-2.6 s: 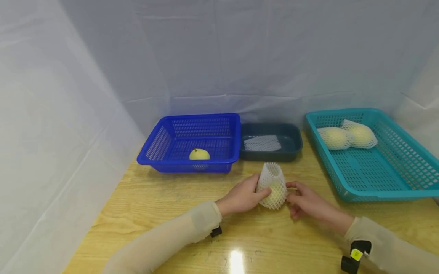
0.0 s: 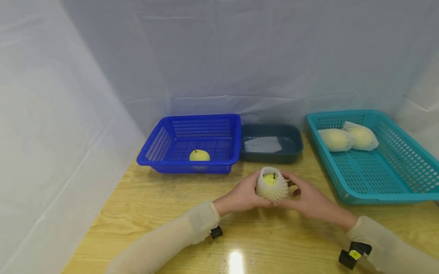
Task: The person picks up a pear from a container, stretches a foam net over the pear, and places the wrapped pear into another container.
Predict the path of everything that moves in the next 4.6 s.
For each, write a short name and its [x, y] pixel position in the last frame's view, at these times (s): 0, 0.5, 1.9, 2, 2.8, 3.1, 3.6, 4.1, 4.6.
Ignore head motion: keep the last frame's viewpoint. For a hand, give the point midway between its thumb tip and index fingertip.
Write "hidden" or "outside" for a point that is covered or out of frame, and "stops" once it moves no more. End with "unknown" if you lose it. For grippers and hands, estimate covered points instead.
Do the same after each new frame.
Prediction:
yellow pear: [272, 187] [273, 188] [278, 188] [279, 186] [274, 183] [274, 184] [277, 178] [271, 180] [277, 180]
white foam net: [272, 186] [273, 189] [278, 188] [279, 186] [274, 183] [274, 184] [277, 179] [271, 181] [277, 182]
left hand: [267, 186] [266, 187] [267, 183] [266, 181] [270, 179] [268, 180] [267, 177] [261, 175] [261, 175]
right hand: [269, 183] [269, 186] [272, 182] [272, 181] [269, 179] [272, 178] [272, 176] stops

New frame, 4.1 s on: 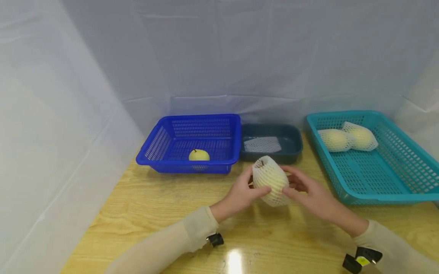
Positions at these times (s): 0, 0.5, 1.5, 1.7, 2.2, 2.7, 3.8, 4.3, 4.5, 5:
yellow pear: [271, 180] [276, 180] [272, 182] [276, 182] [277, 180] [278, 183] [330, 160] [350, 147] [353, 143] [362, 137]
white foam net: [271, 181] [276, 182] [271, 183] [275, 183] [276, 180] [276, 184] [326, 162] [346, 147] [349, 144] [360, 138]
left hand: [261, 175] [261, 175] [259, 175] [261, 175] [264, 175] [264, 174] [304, 181] [328, 181] [336, 180] [337, 181]
right hand: [273, 176] [273, 175] [273, 174] [274, 175] [271, 176] [275, 174] [318, 152] [335, 139] [338, 137] [350, 135]

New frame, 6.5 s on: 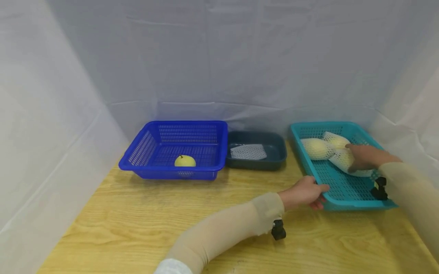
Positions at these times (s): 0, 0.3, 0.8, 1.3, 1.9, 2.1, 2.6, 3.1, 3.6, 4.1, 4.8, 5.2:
yellow pear: [346, 159] [347, 158] [347, 160] [350, 161] [354, 164] stops
white foam net: [344, 160] [345, 159] [344, 160] [348, 162] [353, 164] stops
left hand: [317, 187] [317, 187] [316, 190] [305, 190] [276, 189] [259, 185] [214, 178] [165, 160] [131, 153] [125, 160] [126, 165] [126, 165]
right hand: [337, 158] [336, 155] [327, 157] [312, 166] [294, 183] [287, 188] [276, 196] [267, 201] [264, 204] [255, 205] [216, 175] [194, 163]

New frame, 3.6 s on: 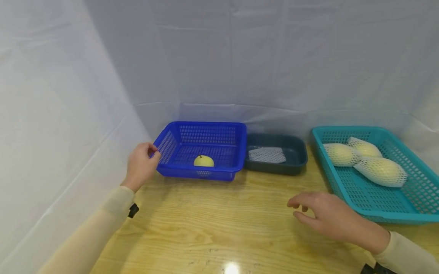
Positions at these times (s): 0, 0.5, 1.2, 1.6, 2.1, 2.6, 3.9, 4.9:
yellow pear: [204, 164] [204, 164] [204, 164] [204, 164] [204, 164] [204, 164] [209, 166] [230, 149]
left hand: [154, 151] [149, 158] [149, 162] stops
right hand: [281, 208] [272, 208] [234, 176] [212, 164] [202, 156] [204, 158] [203, 162] [220, 147]

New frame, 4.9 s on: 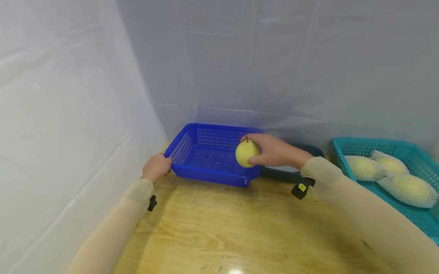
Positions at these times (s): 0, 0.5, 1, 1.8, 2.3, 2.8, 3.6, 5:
yellow pear: [248, 154] [271, 172] [284, 195] [282, 206] stops
left hand: [165, 162] [165, 162] [166, 162] [163, 154] [176, 146] [209, 157] [248, 186] [251, 193]
right hand: [238, 152] [260, 168] [272, 190] [270, 199] [271, 199] [278, 199] [289, 186] [279, 158]

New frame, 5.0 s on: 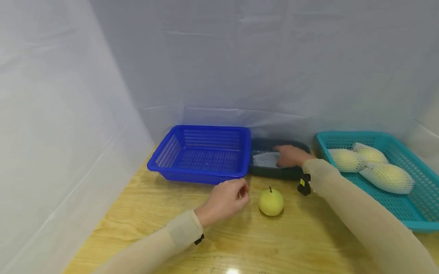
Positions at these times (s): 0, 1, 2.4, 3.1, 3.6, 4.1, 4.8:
white foam net: [268, 160] [267, 160] [273, 169] [286, 196] [290, 195] [286, 195] [274, 188]
left hand: [240, 192] [240, 193] [245, 170] [269, 175] [269, 180] [264, 182] [252, 181]
right hand: [267, 155] [268, 157] [278, 157] [268, 169] [269, 167] [275, 170] [276, 172]

